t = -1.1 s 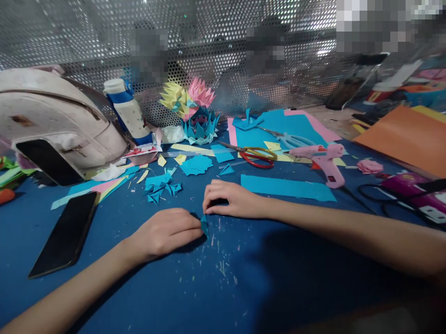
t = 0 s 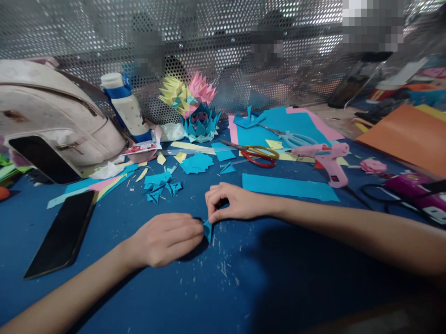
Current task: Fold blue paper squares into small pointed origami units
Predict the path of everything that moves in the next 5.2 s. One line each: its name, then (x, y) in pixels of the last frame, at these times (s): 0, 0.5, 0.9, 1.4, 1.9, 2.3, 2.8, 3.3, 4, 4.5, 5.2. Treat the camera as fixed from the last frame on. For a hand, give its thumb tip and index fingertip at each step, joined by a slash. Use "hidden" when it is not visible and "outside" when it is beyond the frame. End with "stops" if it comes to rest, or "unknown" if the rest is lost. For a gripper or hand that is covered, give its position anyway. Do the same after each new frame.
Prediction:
small folded blue paper unit: (208, 230) (204, 226) (201, 225) (203, 226) (201, 223) (203, 221) (201, 220) (202, 220) (205, 220) (204, 217) (200, 228)
left hand: (192, 244)/(206, 243) (204, 213)/(194, 226) (201, 212)/(192, 226) (201, 212)/(195, 225) (197, 213)/(197, 217) (201, 239)/(205, 229) (198, 239)/(204, 230) (196, 236)/(204, 229) (195, 229)/(200, 225) (198, 219)/(198, 207) (200, 219)/(198, 218)
right hand: (206, 225)/(213, 223) (202, 212)/(209, 217) (202, 207)/(207, 214) (205, 212)/(215, 217) (207, 218)/(213, 222) (207, 220)/(204, 214) (205, 221)/(202, 218) (207, 216)/(203, 216) (204, 228)/(201, 218) (205, 214)/(205, 212) (205, 221)/(204, 220)

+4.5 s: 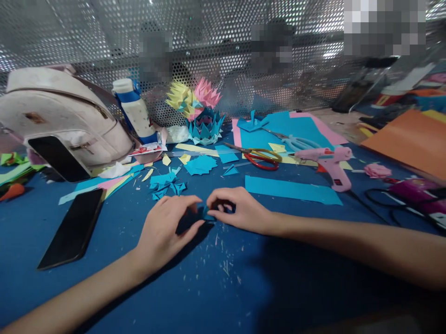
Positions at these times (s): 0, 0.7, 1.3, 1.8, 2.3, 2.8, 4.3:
small folded blue paper unit: (208, 216) (203, 227) (204, 230) (205, 229) (204, 228) (203, 231) (202, 226)
left hand: (202, 217)/(203, 206) (204, 218)/(202, 217) (202, 230)/(197, 227) (198, 233)/(201, 237) (199, 237)/(199, 237) (197, 237)/(200, 237) (193, 240)/(197, 242)
right hand: (209, 213)/(209, 212) (209, 221)/(208, 219) (207, 226)/(211, 225) (207, 229)/(200, 224) (204, 231)/(201, 223) (204, 228)/(201, 225) (210, 231)/(206, 232)

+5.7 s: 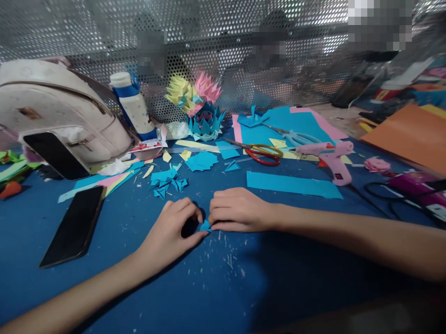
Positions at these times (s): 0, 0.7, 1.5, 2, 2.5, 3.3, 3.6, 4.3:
small folded blue paper unit: (205, 226) (204, 223) (212, 236) (215, 241) (182, 201) (177, 198) stops
left hand: (207, 227)/(202, 224) (201, 222)/(203, 225) (213, 232)/(204, 249) (216, 237)/(199, 256) (180, 200)/(170, 212) (154, 179)/(154, 191) (157, 180)/(163, 182) (166, 191)/(174, 181)
right hand: (213, 228)/(213, 225) (204, 228)/(214, 229) (210, 239)/(223, 239) (212, 249)/(231, 240) (211, 207)/(201, 205) (214, 207)/(205, 214) (214, 208)/(206, 216) (214, 208)/(207, 218)

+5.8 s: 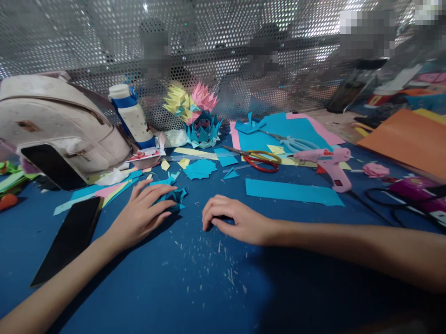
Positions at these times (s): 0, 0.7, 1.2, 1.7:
left hand: (168, 209)/(176, 205) (166, 213)/(176, 212) (200, 181)/(203, 170) unknown
right hand: (213, 219)/(206, 230) (229, 175)/(224, 173) (228, 179)/(222, 179) (230, 180)/(222, 182)

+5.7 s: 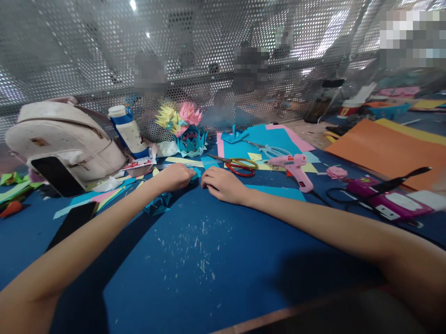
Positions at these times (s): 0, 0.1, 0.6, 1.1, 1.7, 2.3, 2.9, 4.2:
stack of blue paper squares: hidden (196, 174) (187, 175) (183, 176) (186, 172) stops

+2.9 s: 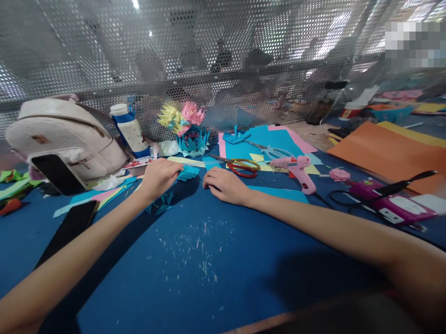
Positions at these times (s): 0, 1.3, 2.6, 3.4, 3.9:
blue paper square: hidden hidden (187, 219) (186, 234) (189, 232)
left hand: (185, 175)/(186, 165) (191, 190)/(194, 179) (186, 205)/(186, 204) (177, 230)/(185, 234) (176, 239)/(187, 239)
right hand: (209, 186)/(206, 190) (209, 186)/(206, 189) (187, 208)/(194, 212) (197, 228)/(192, 233) (202, 228)/(195, 233)

